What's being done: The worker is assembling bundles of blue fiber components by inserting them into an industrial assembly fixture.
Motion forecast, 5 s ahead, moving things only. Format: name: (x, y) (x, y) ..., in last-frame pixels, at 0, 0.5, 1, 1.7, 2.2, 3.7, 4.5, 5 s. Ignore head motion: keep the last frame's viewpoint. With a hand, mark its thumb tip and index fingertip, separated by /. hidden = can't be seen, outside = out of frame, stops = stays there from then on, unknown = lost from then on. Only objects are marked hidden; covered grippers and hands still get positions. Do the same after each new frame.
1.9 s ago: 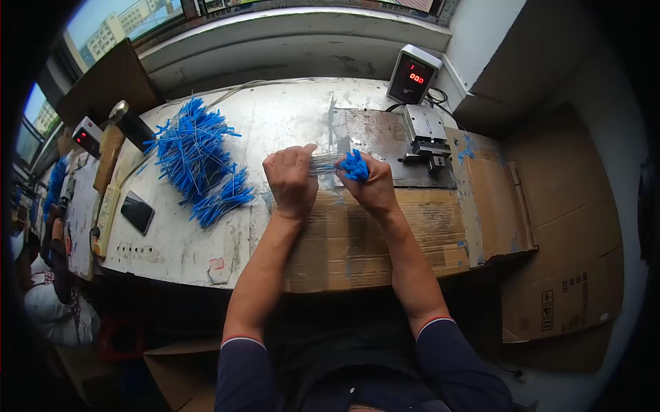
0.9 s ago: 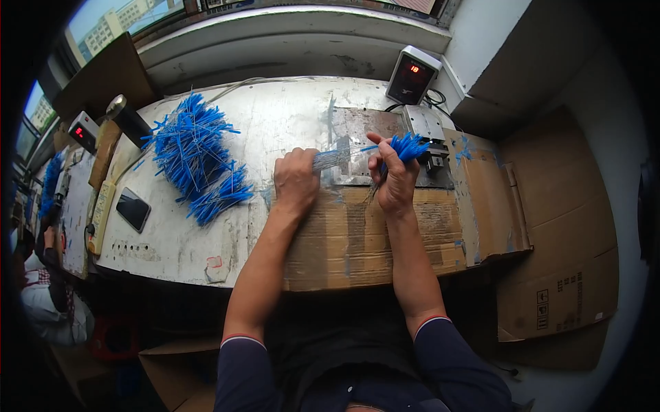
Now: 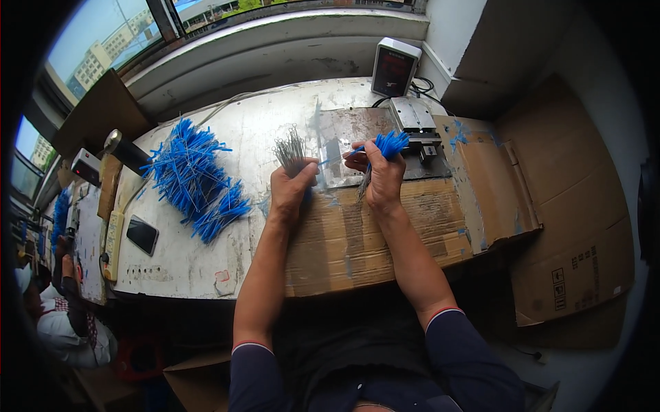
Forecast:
large bundle of blue-tipped wire brushes: (385, 152) (383, 153) (344, 164) (346, 165) (330, 177) (328, 169) (320, 176) (310, 183)
bundle of wire-stemmed blue brushes: (293, 161) (277, 159) (283, 161) (287, 165) hidden hidden hidden hidden
left hand: (314, 166)/(315, 162) (296, 163)/(295, 157) (306, 162)/(307, 157) (306, 164)/(305, 157) (309, 184)/(327, 180) (288, 184)/(255, 139) (285, 166)/(291, 154) (269, 175)/(292, 154)
right hand: (368, 143)/(368, 141) (358, 148)/(368, 135) (321, 176)/(326, 163) (334, 162)/(330, 167) (326, 157)/(307, 158) (315, 191)/(308, 170) (309, 199)/(303, 174) (296, 199)/(293, 180)

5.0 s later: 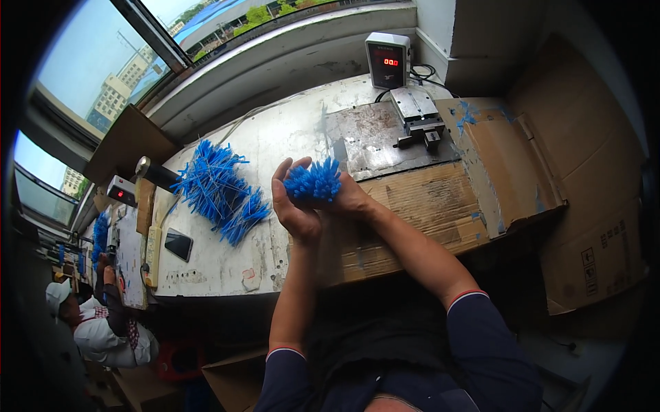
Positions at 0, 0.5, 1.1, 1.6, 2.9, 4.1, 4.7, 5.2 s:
large bundle of blue-tipped wire brushes: (315, 184) (317, 186) (314, 187) (312, 188) (334, 177) (330, 169) (346, 159) (328, 175)
left hand: (273, 182)/(293, 161) (291, 179)/(303, 162) (355, 186)/(359, 164) (332, 155)/(340, 119) (324, 155)/(322, 127) (293, 200)/(295, 195) (272, 203)/(269, 200) (328, 183)/(328, 178)
right hand: (305, 201)/(301, 184) (310, 211)/(308, 203) (308, 209)/(302, 187) (311, 207)/(312, 204) (314, 203)/(312, 184) (318, 188)/(318, 180) (332, 170)/(333, 166) (324, 193)/(321, 183)

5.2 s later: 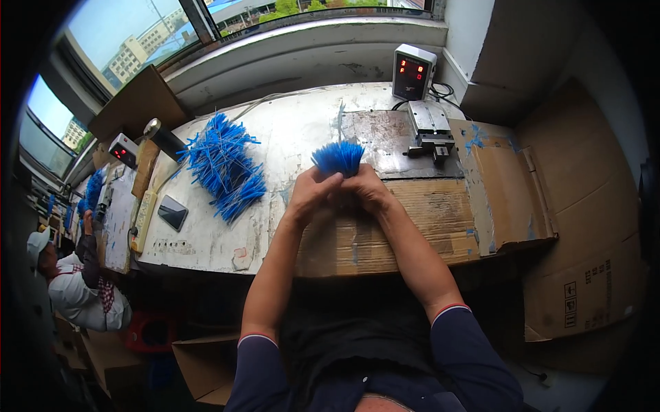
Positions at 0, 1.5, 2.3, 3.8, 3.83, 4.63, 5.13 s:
large bundle of blue-tipped wire brushes: (338, 168) (346, 167) (368, 183) (425, 183) (428, 184) (423, 177) (459, 178)
left hand: (338, 175)/(338, 171) (307, 138)/(298, 125) (332, 169)/(361, 162) (410, 172)/(414, 167) (413, 172)/(417, 169) (394, 160)/(404, 161) (469, 253)/(486, 210)
right hand: (332, 184)/(330, 174) (326, 182)/(328, 176) (347, 193)/(349, 179) (407, 186)/(405, 172) (409, 186)/(409, 172) (404, 185)/(408, 176) (441, 180)/(446, 179)

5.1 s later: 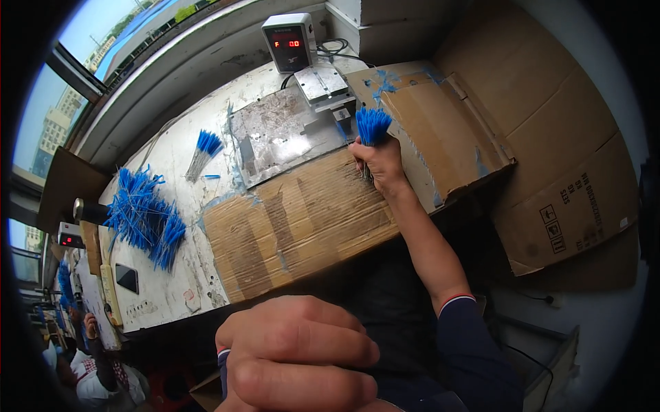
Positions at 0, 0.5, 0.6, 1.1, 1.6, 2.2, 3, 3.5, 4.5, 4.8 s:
large bundle of blue-tipped wire brushes: (371, 136) (372, 134) (370, 134) (356, 126) (364, 126) (365, 127) (361, 129) (356, 123) (363, 131) (357, 122)
few blue-tipped wire brushes: hidden hidden hidden hidden hidden (321, 125) (320, 116) (306, 107) (325, 118) (311, 107)
left hand: (274, 342)/(273, 277) (199, 405)/(173, 380) (208, 409)/(181, 385) (270, 124)/(269, 119) (285, 130)/(281, 124) (313, 136)/(306, 133) (301, 131)/(301, 130) (293, 123)/(288, 120) (307, 131)/(307, 131) (296, 127)/(295, 126)
right hand: (351, 146)/(356, 142) (350, 142)/(357, 138) (349, 143)/(355, 139) (340, 137)/(345, 136) (342, 134)/(349, 133) (349, 131)/(352, 128) (346, 138)/(350, 136) (340, 129)/(343, 132) (348, 141)/(350, 141) (344, 133)/(345, 136)

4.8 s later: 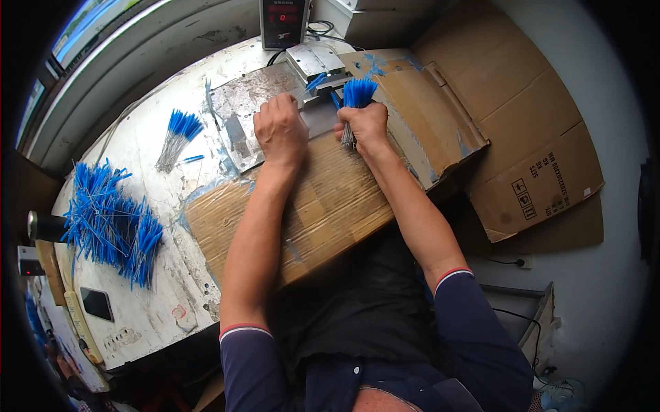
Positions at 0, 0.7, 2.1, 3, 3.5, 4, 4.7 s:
large bundle of blue-tipped wire brushes: (357, 103) (361, 106) (352, 120) (366, 104) (370, 114) (358, 104) (364, 107)
few blue-tipped wire brushes: (312, 84) (324, 95) (331, 82) (324, 83) (329, 96) (313, 85) (326, 92)
left hand: (294, 106)/(293, 104) (310, 106)/(307, 106) (313, 100)/(310, 98) (304, 101)/(301, 100) (310, 108)/(308, 109) (299, 100)/(294, 101) (310, 103)/(305, 105)
right hand: (341, 113)/(343, 116) (341, 106)/(346, 109) (333, 128)/(337, 124) (344, 108)/(349, 110) (350, 120)/(356, 120) (338, 115)/(345, 116) (345, 109)/(348, 114)

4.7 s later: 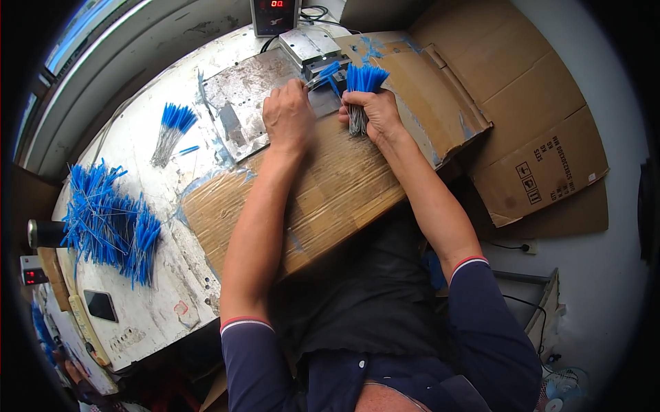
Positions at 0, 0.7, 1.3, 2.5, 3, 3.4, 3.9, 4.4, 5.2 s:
few blue-tipped wire brushes: (323, 75) (323, 77) (323, 72) (310, 66) (323, 73) (325, 78) (324, 62) (297, 56) (322, 73)
left hand: (306, 87)/(302, 89) (300, 92)/(299, 92) (306, 85)/(301, 87) (294, 85)/(291, 86) (304, 89)/(302, 91) (307, 92)/(304, 95) (312, 82)/(310, 82) (295, 78)/(294, 80) (301, 96)/(304, 91)
right hand: (343, 92)/(347, 97) (339, 100)/(345, 99) (340, 91)/(345, 89) (333, 91)/(340, 91) (343, 93)/(346, 88) (347, 99)/(350, 100) (332, 102)/(335, 99) (338, 99)/(343, 98) (341, 95)/(348, 93)

